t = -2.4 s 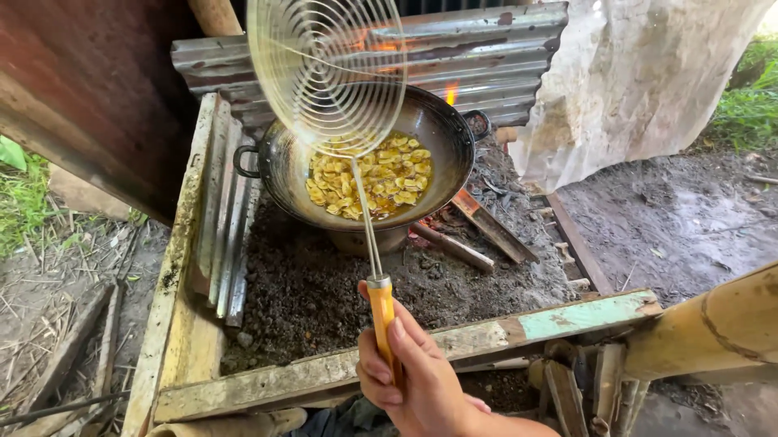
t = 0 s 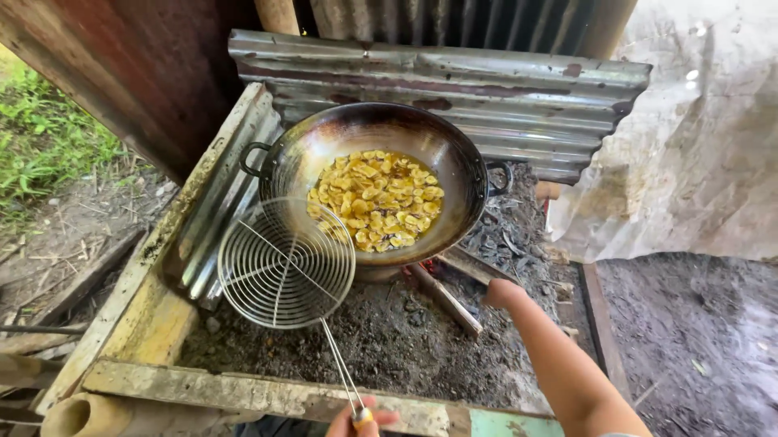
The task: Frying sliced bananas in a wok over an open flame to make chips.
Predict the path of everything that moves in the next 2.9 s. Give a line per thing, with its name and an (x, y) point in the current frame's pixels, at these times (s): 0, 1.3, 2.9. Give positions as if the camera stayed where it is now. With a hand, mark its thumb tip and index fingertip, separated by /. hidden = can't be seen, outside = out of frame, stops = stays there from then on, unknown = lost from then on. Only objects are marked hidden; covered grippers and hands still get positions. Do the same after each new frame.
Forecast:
wire skimmer with wooden handle: hidden (411, 186) (375, 215)
flat split firewood stick: (474, 267) (452, 271) hidden
right hand: (478, 297)/(493, 296) (455, 220)/(456, 206) (438, 257)/(413, 224)

